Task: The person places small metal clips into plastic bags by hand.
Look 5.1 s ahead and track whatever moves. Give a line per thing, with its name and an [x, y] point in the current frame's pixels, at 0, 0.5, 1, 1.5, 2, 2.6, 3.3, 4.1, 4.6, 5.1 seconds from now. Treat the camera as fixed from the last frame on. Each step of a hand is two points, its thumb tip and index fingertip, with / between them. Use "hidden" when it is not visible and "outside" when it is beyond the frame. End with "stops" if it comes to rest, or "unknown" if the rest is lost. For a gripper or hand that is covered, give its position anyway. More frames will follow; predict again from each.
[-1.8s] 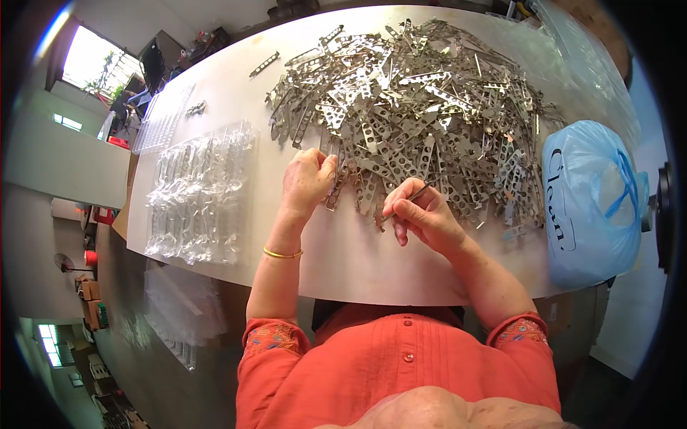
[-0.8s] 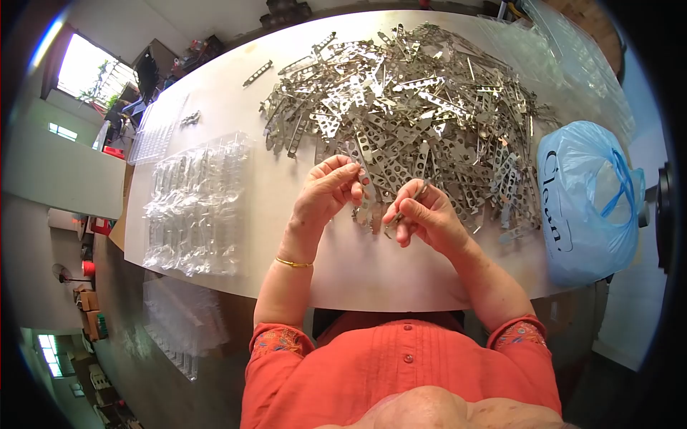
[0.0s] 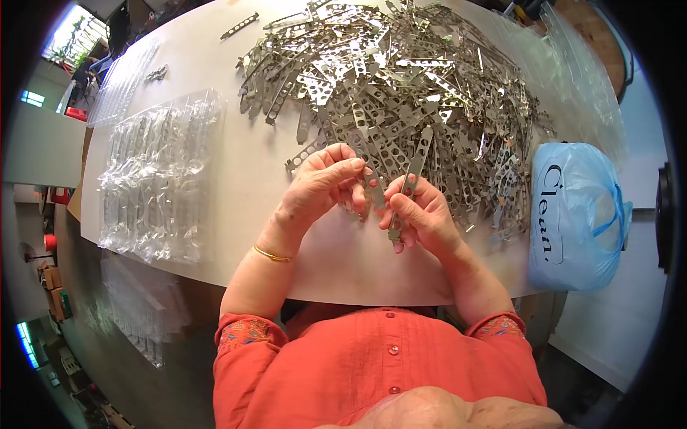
perforated metal clip strip: [406, 198] [417, 193] [426, 190] [416, 182] [403, 192] [397, 202] [397, 202] [397, 202] [389, 213] [388, 204]
perforated metal clip strip: [370, 173] [370, 169] [388, 189] [364, 175] [375, 188] [382, 196] [382, 198] [382, 199] [378, 214] [378, 207]
left hand: [357, 159]/[356, 166] [348, 153]/[353, 147] [376, 199]/[377, 193] [357, 170]/[361, 171] [370, 176]/[374, 182] [378, 182]/[380, 189] [380, 187]/[382, 194] [377, 190]/[379, 195] [377, 193]/[381, 197] [382, 203]/[388, 206]
right hand: [400, 196]/[391, 197] [405, 193]/[406, 192] [416, 183]/[415, 184] [418, 180]/[404, 172] [409, 185]/[390, 176] [401, 195]/[384, 184] [400, 196]/[384, 188] [401, 196]/[382, 188] [403, 193]/[388, 183] [401, 193]/[387, 191]

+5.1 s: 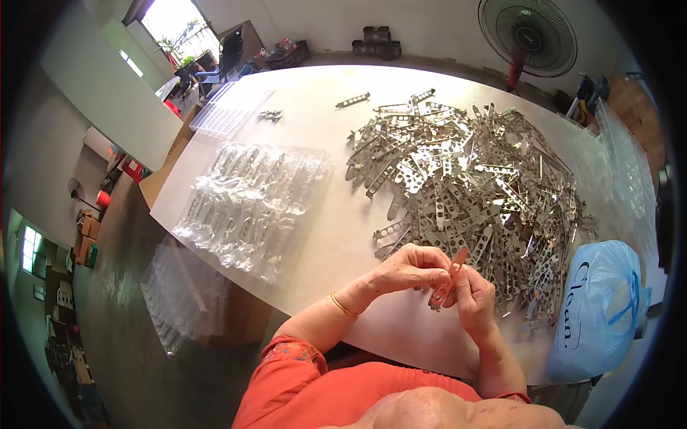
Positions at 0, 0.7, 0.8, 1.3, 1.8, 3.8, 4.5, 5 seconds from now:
perforated metal clip strip: [449, 279] [464, 276] [464, 276] [457, 279] [457, 280] [455, 281] [458, 280] [449, 282]
left hand: [445, 276]/[449, 280] [445, 272]/[451, 261] [446, 269]/[450, 251] [445, 269]/[451, 254] [448, 271]/[452, 256] [443, 270]/[443, 262] [442, 263]/[436, 257] [446, 270]/[439, 262]
right hand: [460, 272]/[450, 269] [469, 272]/[470, 271] [471, 271]/[471, 271] [463, 271]/[465, 274] [461, 273]/[463, 275] [460, 274]/[462, 276] [465, 272]/[466, 274] [456, 275]/[457, 277]

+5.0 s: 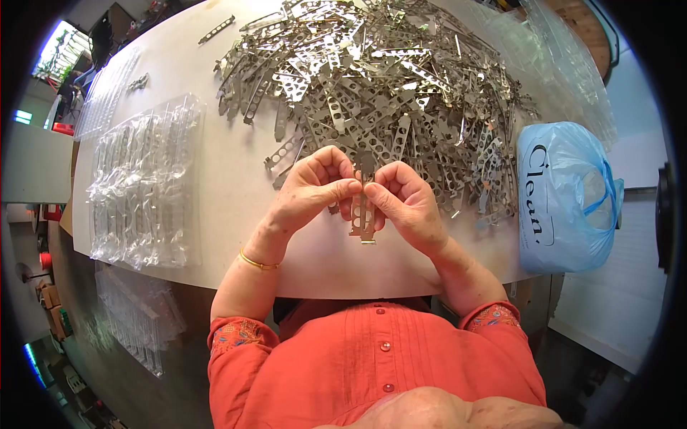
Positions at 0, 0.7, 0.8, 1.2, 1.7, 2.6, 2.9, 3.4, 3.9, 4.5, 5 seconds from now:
perforated metal clip strip: [368, 198] [364, 206] [366, 204] [379, 186] [380, 174] [380, 162] [382, 159] [380, 161] [371, 168] [362, 188] [372, 184]
perforated metal clip strip: [357, 195] [360, 203] [360, 203] [377, 187] [380, 175] [380, 165] [382, 162] [380, 163] [372, 169] [363, 189] [371, 185]
left hand: [358, 183]/[348, 175] [361, 193]/[352, 185] [362, 193]/[352, 186] [371, 199]/[370, 182] [370, 188]/[372, 180] [356, 177]/[358, 165] [350, 172]/[355, 165] [353, 170]/[359, 163] [356, 176]/[360, 171] [368, 194]/[366, 180] [364, 191]/[375, 173]
right hand: [374, 187]/[376, 189] [373, 190]/[374, 189] [374, 189]/[374, 188] [388, 179]/[386, 178] [393, 172]/[396, 161] [417, 163]/[414, 149] [415, 163]/[407, 141] [416, 161]/[405, 139] [397, 171]/[397, 156] [382, 189]/[380, 180] [379, 190]/[381, 179]

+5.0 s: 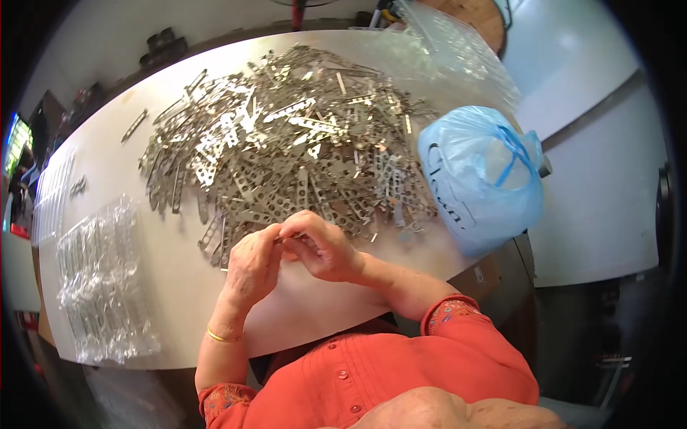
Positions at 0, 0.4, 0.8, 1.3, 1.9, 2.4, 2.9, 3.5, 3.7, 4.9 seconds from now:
perforated metal clip strip: [283, 239] [270, 226] [267, 229] [268, 229] [269, 232] [260, 227] [255, 259] [224, 228] [242, 234] [256, 235]
perforated metal clip strip: [283, 240] [270, 227] [266, 231] [268, 230] [269, 234] [260, 228] [255, 260] [224, 229] [243, 235] [256, 236]
small clear plastic bag: hidden hidden hidden hidden hidden [517, 163] [259, 232] [251, 222] [259, 227] [303, 177]
left hand: [281, 247]/[284, 229] [268, 236]/[269, 227] [267, 237]/[267, 231] [270, 237]/[268, 233] [271, 239]/[269, 235] [265, 236]/[267, 234] [251, 251]/[267, 254] [225, 228]/[238, 226] [242, 234]/[252, 232] [255, 230]/[266, 231]
right hand: [292, 243]/[288, 233] [300, 223]/[302, 200] [461, 170]/[465, 169] [491, 149]/[489, 143] [499, 149]/[495, 145] [537, 156]/[539, 151] [307, 258]/[305, 255] [317, 254]/[316, 251] [325, 227]/[320, 222] [335, 171]/[331, 170]

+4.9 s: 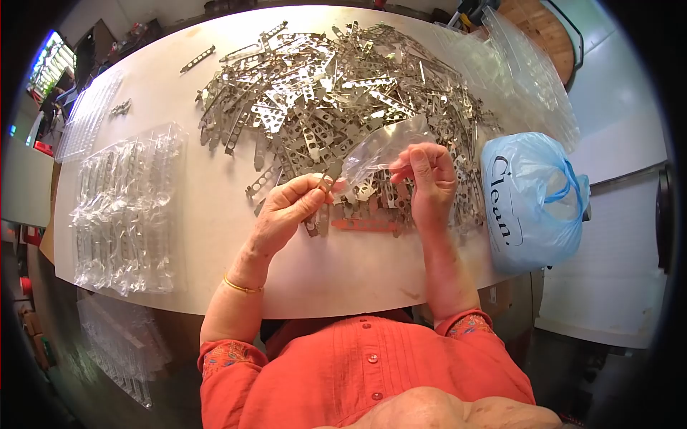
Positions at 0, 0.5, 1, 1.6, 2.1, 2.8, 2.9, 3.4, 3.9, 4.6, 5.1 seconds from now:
perforated metal clip strip: [321, 194] [298, 178] [315, 189] [320, 189] [323, 197] [332, 203] [337, 204] [333, 198] [343, 200] [352, 209] [352, 206]
perforated metal clip strip: [321, 195] [299, 179] [315, 190] [320, 190] [323, 198] [333, 204] [338, 205] [333, 199] [343, 201] [352, 210] [352, 207]
small clear plastic bag: [386, 149] [368, 158] [384, 165] [398, 156] [375, 178] [385, 192] [383, 193] [367, 176] [379, 193] [378, 195] [374, 198]
left hand: [322, 189]/[332, 193] [301, 177]/[312, 169] [316, 183]/[329, 181] [318, 186]/[329, 195] [334, 201]/[337, 182] [338, 217]/[337, 197] [340, 215]/[339, 200] [325, 203]/[326, 202] [341, 202]/[343, 207] [339, 214]/[346, 210] [348, 208]/[355, 212]
right hand: [420, 153]/[415, 151] [422, 155]/[408, 160] [410, 155]/[400, 159] [434, 146]/[423, 149] [404, 160]/[396, 167] [341, 217]/[341, 211] [340, 220]/[339, 215] [346, 210]/[341, 187] [338, 222]/[327, 187] [335, 231]/[326, 185] [328, 239]/[328, 226]

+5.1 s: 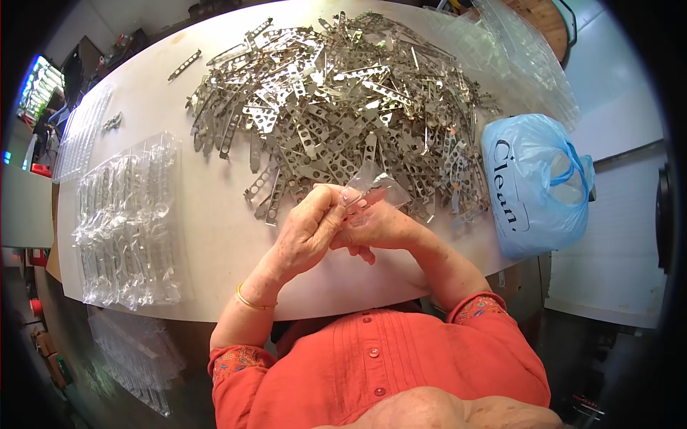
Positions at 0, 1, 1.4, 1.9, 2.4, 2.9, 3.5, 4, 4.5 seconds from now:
perforated metal clip strip: [352, 204] [345, 190] [355, 182] [377, 163] [372, 165] [370, 170] [363, 172] [361, 181] [361, 167]
perforated metal clip strip: [352, 205] [345, 191] [355, 183] [377, 164] [372, 168] [370, 172] [363, 173] [361, 182] [361, 168]
small clear plastic bag: [374, 193] [353, 185] [358, 185] [374, 174] [366, 177] [365, 181] [357, 181] [355, 191] [354, 179]
left hand: [347, 206]/[356, 210] [337, 204]/[335, 207] [330, 196]/[333, 194] [327, 193]/[322, 195] [329, 196]/[326, 196] [330, 197]/[327, 198] [305, 182]/[313, 173] [313, 189]/[319, 186] [306, 182]/[310, 180]
right hand: [330, 239]/[329, 225] [350, 199]/[343, 188] [362, 186]/[357, 183] [389, 164]/[386, 158] [385, 167]/[381, 157] [376, 176]/[375, 167] [385, 169]/[381, 161] [375, 180]/[372, 173] [386, 162]/[383, 158]

